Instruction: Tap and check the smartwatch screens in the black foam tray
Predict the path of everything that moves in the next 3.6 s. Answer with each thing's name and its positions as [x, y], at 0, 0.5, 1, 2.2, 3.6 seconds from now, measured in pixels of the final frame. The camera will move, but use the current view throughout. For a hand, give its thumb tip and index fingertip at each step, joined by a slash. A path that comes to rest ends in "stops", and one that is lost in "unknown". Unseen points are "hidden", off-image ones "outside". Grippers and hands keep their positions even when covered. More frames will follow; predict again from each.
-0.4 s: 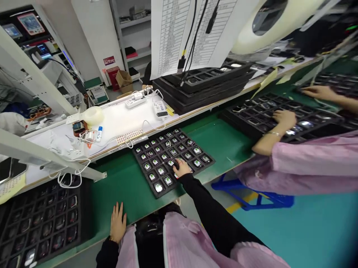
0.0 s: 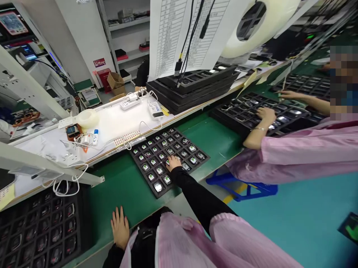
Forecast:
left hand: [123, 218]/[120, 208] [125, 217]/[121, 208] [125, 217]/[121, 208] [126, 214]/[122, 207] [66, 263]/[77, 250]
right hand: [166, 164]/[167, 160] [166, 166]/[166, 161] [167, 167]/[166, 161] [166, 161]/[167, 160] [104, 230]/[103, 230]

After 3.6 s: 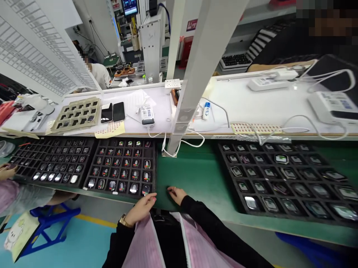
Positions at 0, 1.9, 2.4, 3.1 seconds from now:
purple smartwatch: hidden [115, 147] [103, 157] [107, 164]
purple smartwatch: hidden [132, 144] [115, 158] [117, 163]
left hand: [155, 197]/[157, 192] [117, 148]/[117, 142] [102, 156]/[106, 151] [104, 163]/[111, 157]
right hand: [170, 191]/[168, 190] [130, 137]/[131, 140] [111, 156]/[116, 154] [111, 163]/[117, 158]

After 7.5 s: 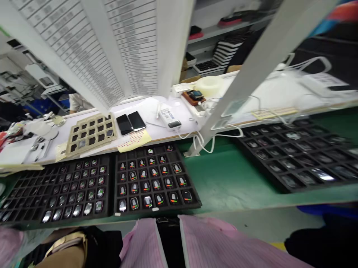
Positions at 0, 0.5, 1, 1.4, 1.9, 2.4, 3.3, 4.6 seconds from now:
purple smartwatch: hidden hidden [164, 182] [166, 169] [163, 169] [152, 165] [150, 166] [155, 164]
purple smartwatch: hidden hidden [242, 169] [182, 163] [176, 163] [170, 161] stops

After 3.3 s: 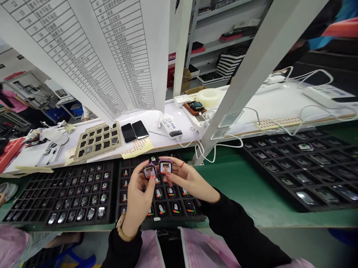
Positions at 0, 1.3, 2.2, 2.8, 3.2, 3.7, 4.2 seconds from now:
purple smartwatch: [149, 172] [155, 170] [152, 182] [158, 175] [158, 175] hidden hidden
purple smartwatch: [166, 167] [168, 166] [165, 182] [165, 181] [165, 181] hidden hidden
purple smartwatch: [153, 159] [153, 159] [153, 159] [155, 156] [155, 155] [164, 171] hidden
purple smartwatch: hidden hidden [165, 165] [173, 154] [173, 162] [170, 170] [176, 183]
left hand: [155, 175]/[148, 162] [160, 173]/[155, 163] [155, 184]/[152, 175] [158, 158]/[156, 154] [159, 157]/[157, 154] [169, 177]/[172, 165] [174, 191]/[178, 177]
right hand: [166, 174]/[159, 159] [167, 174]/[162, 160] [166, 184]/[166, 173] [174, 155]/[174, 152] [172, 160]/[169, 159] [169, 168]/[165, 166] [173, 185]/[168, 178]

